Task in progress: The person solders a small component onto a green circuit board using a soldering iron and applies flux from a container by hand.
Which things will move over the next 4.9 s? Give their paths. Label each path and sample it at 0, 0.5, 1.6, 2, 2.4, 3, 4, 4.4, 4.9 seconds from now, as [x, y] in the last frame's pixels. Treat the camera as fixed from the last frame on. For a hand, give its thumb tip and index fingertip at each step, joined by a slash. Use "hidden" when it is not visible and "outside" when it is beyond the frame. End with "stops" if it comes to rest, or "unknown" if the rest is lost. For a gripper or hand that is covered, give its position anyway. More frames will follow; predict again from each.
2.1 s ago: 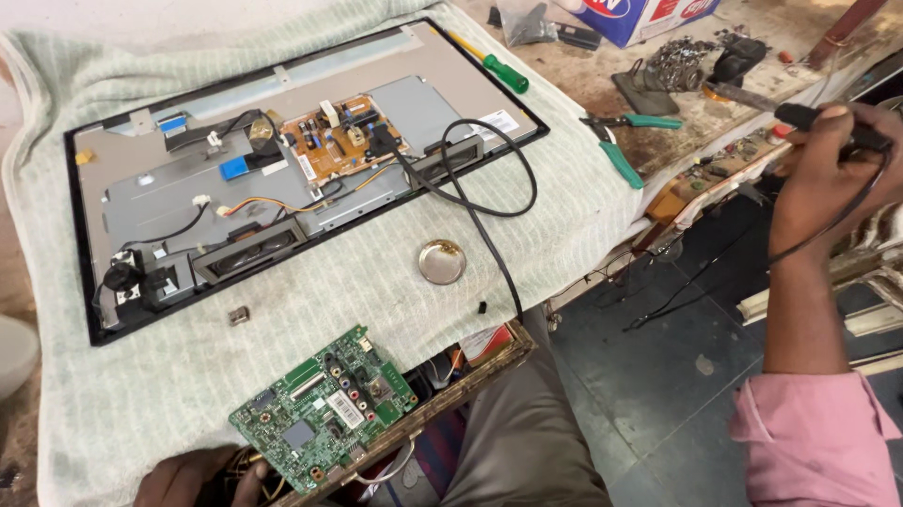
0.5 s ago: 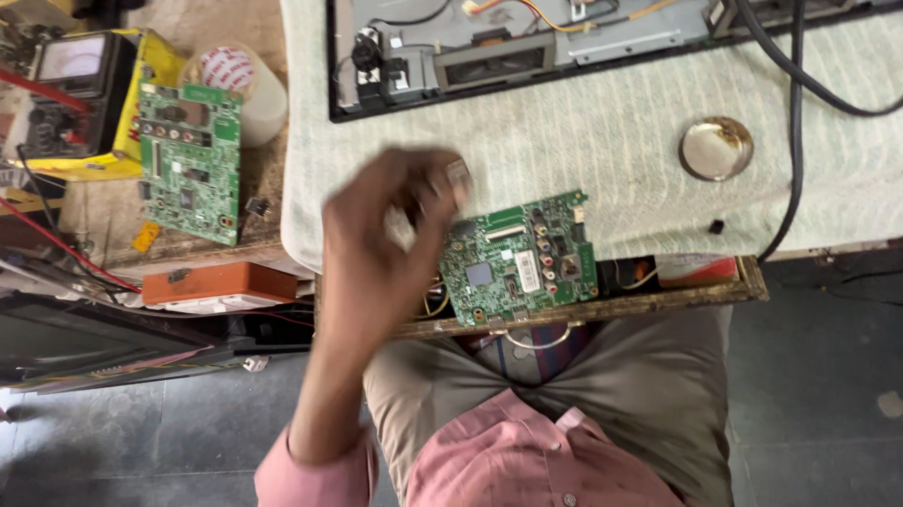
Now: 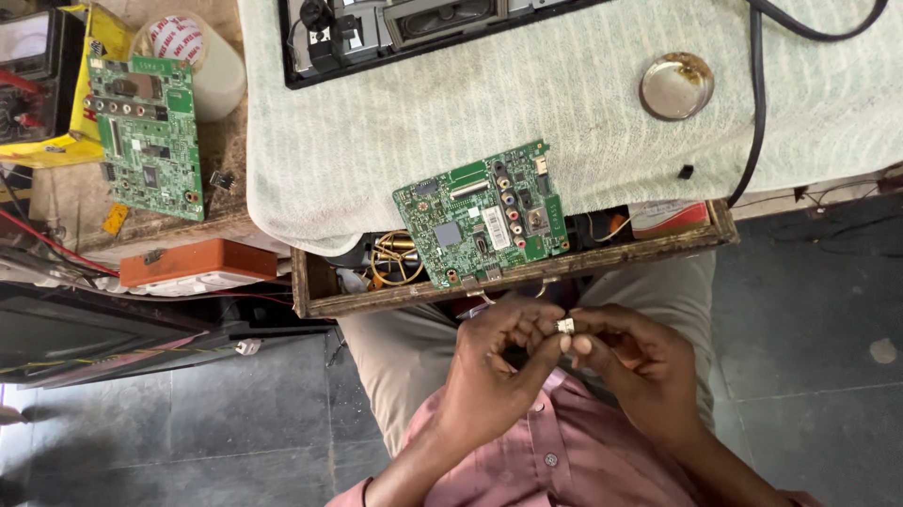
small silver USB socket: [566, 325] [565, 331] [563, 335] [560, 332] [559, 331] [555, 334] [548, 343] [563, 318] [539, 287]
left hand: [560, 340]/[559, 314] [558, 345]/[555, 321] [546, 348]/[545, 326] [547, 344]/[544, 326] [544, 342]/[544, 325] [542, 346]/[545, 327] [524, 344]/[527, 338] [489, 312]/[479, 302] [452, 269]/[403, 222]
right hand: [585, 345]/[578, 313] [583, 344]/[577, 315] [574, 345]/[573, 328] [575, 342]/[568, 325] [577, 343]/[569, 323] [577, 345]/[569, 325] [567, 350]/[560, 330] [573, 331]/[570, 311] [540, 305]/[549, 279]

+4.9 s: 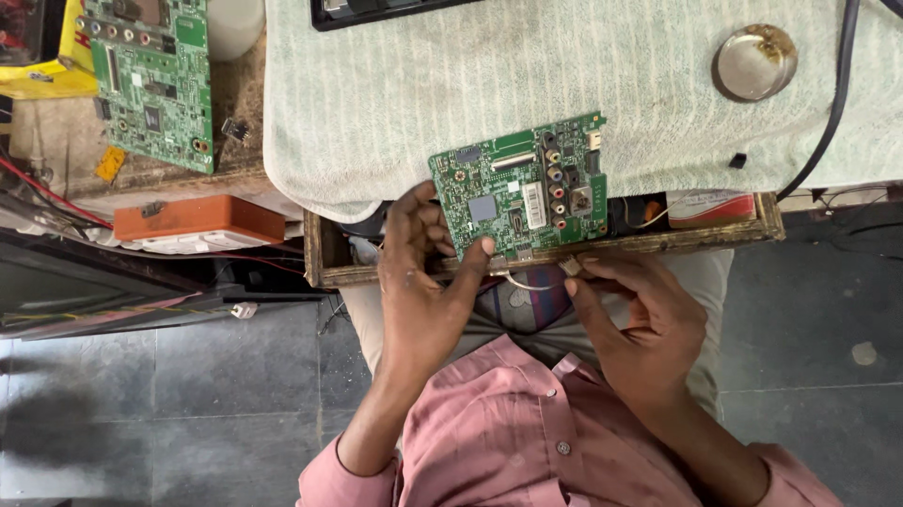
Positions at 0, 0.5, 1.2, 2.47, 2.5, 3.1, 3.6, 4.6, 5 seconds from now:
green circuit board with white barcode label: [521, 189] [523, 200] [512, 225] [501, 235] [501, 235] [502, 238] [494, 230] stops
small silver USB socket: [570, 266] [563, 257] [561, 246] [567, 248] [566, 247] [563, 242] [560, 253] [559, 247] [550, 243]
left hand: [487, 240]/[438, 183] [484, 252]/[459, 247] [488, 285]/[469, 266] [496, 291]/[472, 269] [497, 291]/[473, 269] [502, 294]/[480, 272] [490, 292]/[465, 263] stops
right hand: [575, 286]/[590, 258] [566, 278]/[586, 245] [562, 264]/[580, 237] [577, 259]/[579, 236] [576, 258]/[579, 237] [577, 258]/[576, 234] [566, 265]/[573, 248] [563, 264]/[575, 242] [553, 253]/[566, 237]

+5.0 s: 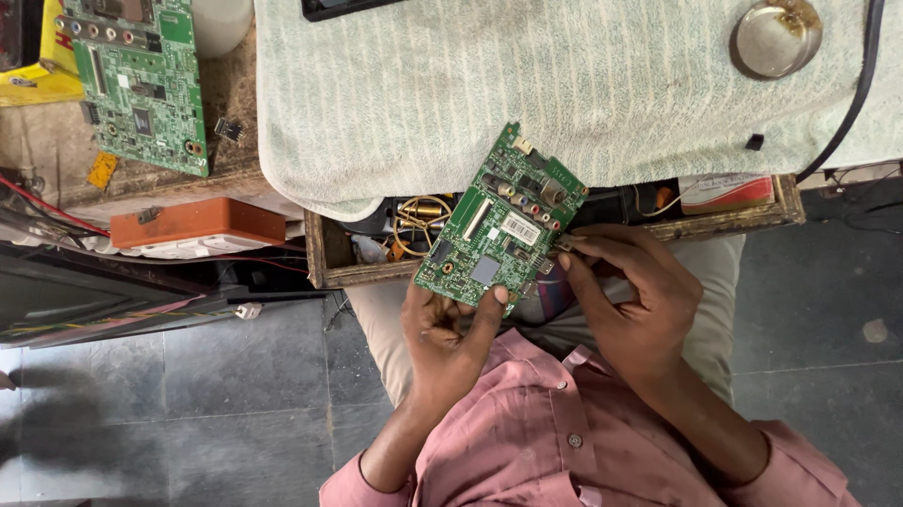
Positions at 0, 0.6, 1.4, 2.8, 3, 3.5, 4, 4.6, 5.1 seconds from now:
green circuit board with white barcode label: [501, 225] [500, 215] [499, 210] [438, 191] [440, 193] [450, 200] stops
small silver USB socket: [563, 244] [557, 245] [555, 245] [523, 186] [520, 188] [521, 189] [518, 191] stops
left hand: [497, 293]/[469, 268] [489, 285]/[463, 249] [490, 287]/[462, 244] [455, 254]/[434, 254] [459, 256]/[439, 256] [466, 259]/[444, 244] [467, 258]/[443, 237] [466, 257]/[437, 233] [465, 256]/[437, 232]
right hand: [567, 254]/[580, 237] [564, 256]/[575, 239] [563, 256]/[570, 237] [527, 207]/[529, 173] [524, 207]/[527, 175] [526, 206]/[528, 176] [520, 206]/[527, 181] stops

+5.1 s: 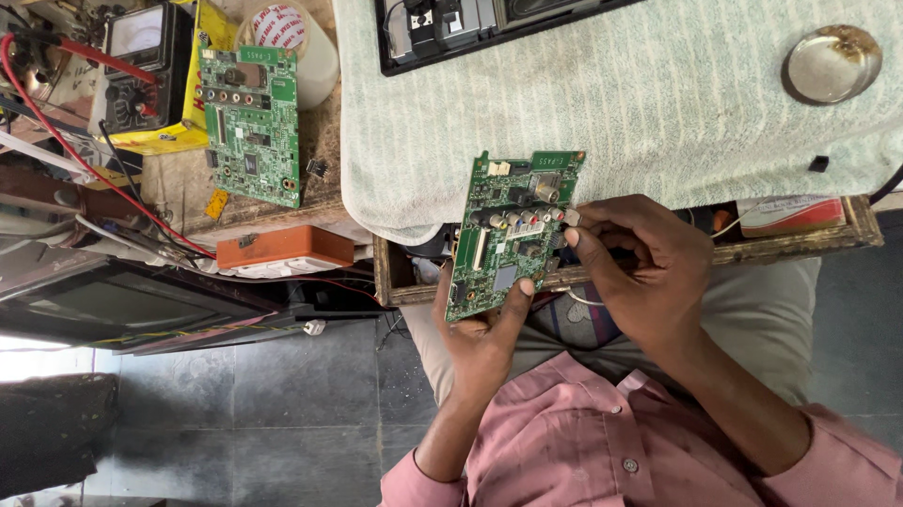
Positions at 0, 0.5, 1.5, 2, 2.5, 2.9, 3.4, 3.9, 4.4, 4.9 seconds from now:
green circuit board with white barcode label: [514, 232] [508, 227] [497, 225] [497, 224] [486, 214] [482, 210] [483, 209] [479, 205] [480, 208] [469, 223]
small silver USB socket: [571, 217] [570, 215] [573, 217] [569, 214] [564, 203] [555, 201] [556, 208] [552, 204] [554, 205] [537, 203]
left hand: [525, 283]/[498, 260] [521, 284]/[489, 263] [518, 284]/[496, 279] [524, 293]/[490, 278] [486, 288]/[458, 255] [473, 279]/[451, 242] [470, 277]/[448, 237] [463, 273]/[447, 240] [461, 274]/[438, 231] [398, 266]/[349, 201]
right hand: [577, 231]/[585, 210] [582, 233]/[583, 206] [577, 229]/[581, 202] [581, 227]/[582, 201] [579, 219]/[575, 190] [571, 215]/[561, 192] [579, 220]/[568, 202] [575, 219]/[563, 204] [573, 217]/[562, 199] [564, 234]/[547, 203]

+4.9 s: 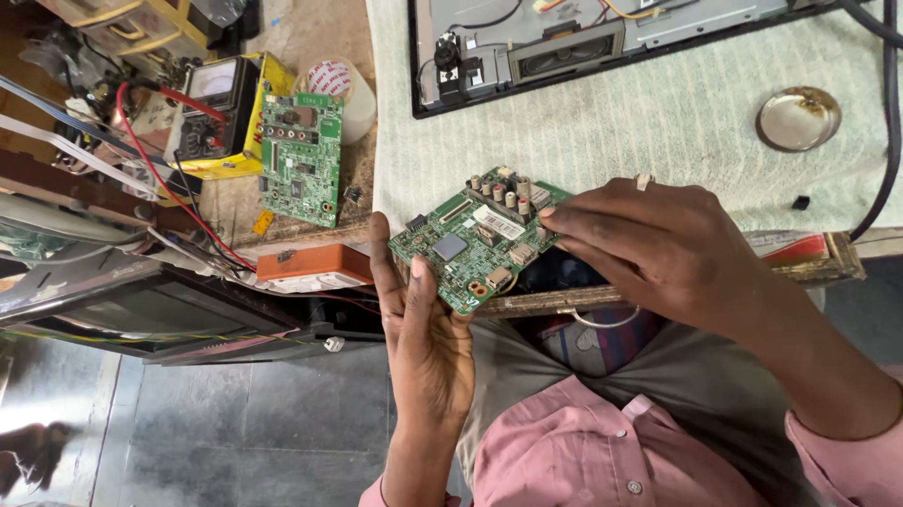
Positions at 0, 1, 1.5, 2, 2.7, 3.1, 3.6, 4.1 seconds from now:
green circuit board with white barcode label: [483, 238] [533, 214] [537, 263] [553, 274] [554, 227] [552, 233] [555, 241] [567, 247]
small silver USB socket: [543, 225] [574, 163] [596, 240] [622, 246] [652, 146] [653, 145] stops
left hand: [420, 270]/[382, 216] [465, 240]/[446, 222] [465, 266]/[462, 259] [501, 297]/[475, 282] [504, 252]/[488, 233] [504, 255]/[490, 235] [506, 257]/[500, 242] [399, 241]/[405, 228]
right hand: [565, 251]/[550, 223] [592, 185]/[576, 169] [625, 275]/[600, 232] [649, 257]/[640, 241] [662, 146]/[662, 137] [659, 147]/[667, 129] [640, 261]/[648, 240] [646, 265]/[653, 250]

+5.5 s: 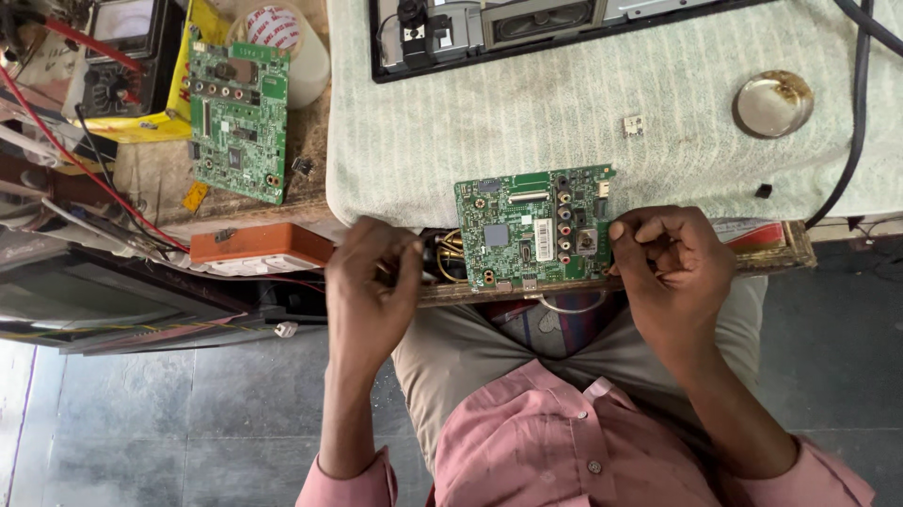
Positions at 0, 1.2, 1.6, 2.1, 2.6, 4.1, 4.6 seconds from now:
coiled yellow wire: [446, 255] [570, 355] [568, 355] [622, 354] [768, 167] [792, 81] [734, 142]
left hand: [410, 242]/[412, 238] [598, 359]/[597, 356] [599, 358]/[599, 358] [654, 351]/[657, 354] [797, 159]/[778, 162] [780, 90]/[772, 85] [772, 120]/[762, 112]
right hand: [619, 229]/[642, 230] [615, 370]/[612, 350] [613, 362]/[615, 342] [711, 363]/[699, 339] outside outside outside

